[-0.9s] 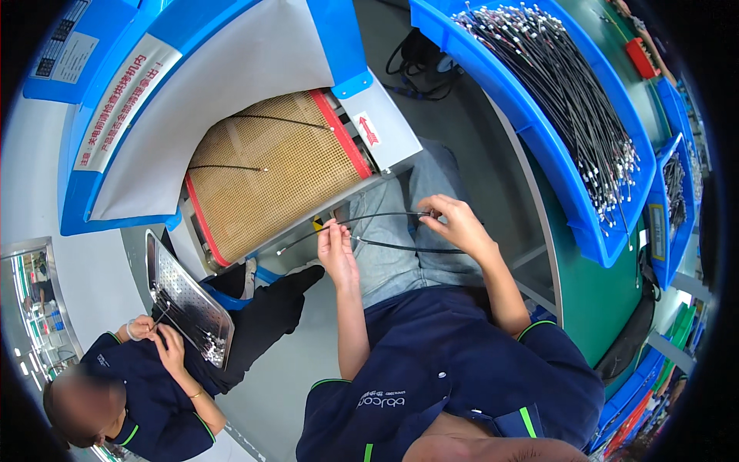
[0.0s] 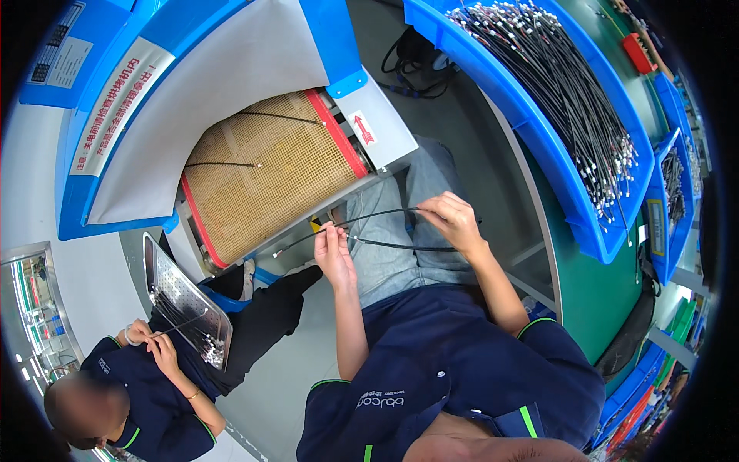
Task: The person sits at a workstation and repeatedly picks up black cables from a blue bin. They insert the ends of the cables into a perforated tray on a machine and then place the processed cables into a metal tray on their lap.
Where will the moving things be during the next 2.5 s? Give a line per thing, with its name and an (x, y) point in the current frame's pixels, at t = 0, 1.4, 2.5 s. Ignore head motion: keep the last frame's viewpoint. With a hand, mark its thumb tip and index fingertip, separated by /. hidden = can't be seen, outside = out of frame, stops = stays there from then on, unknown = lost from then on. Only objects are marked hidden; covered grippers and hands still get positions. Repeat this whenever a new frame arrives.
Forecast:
black cable with white connectors: (357, 218) (356, 221) (301, 188)
left hand: (326, 228)/(328, 222) (329, 230)/(330, 224) (280, 192)/(283, 188)
right hand: (419, 213)/(421, 206) (423, 215)/(426, 210) (427, 229)/(431, 217)

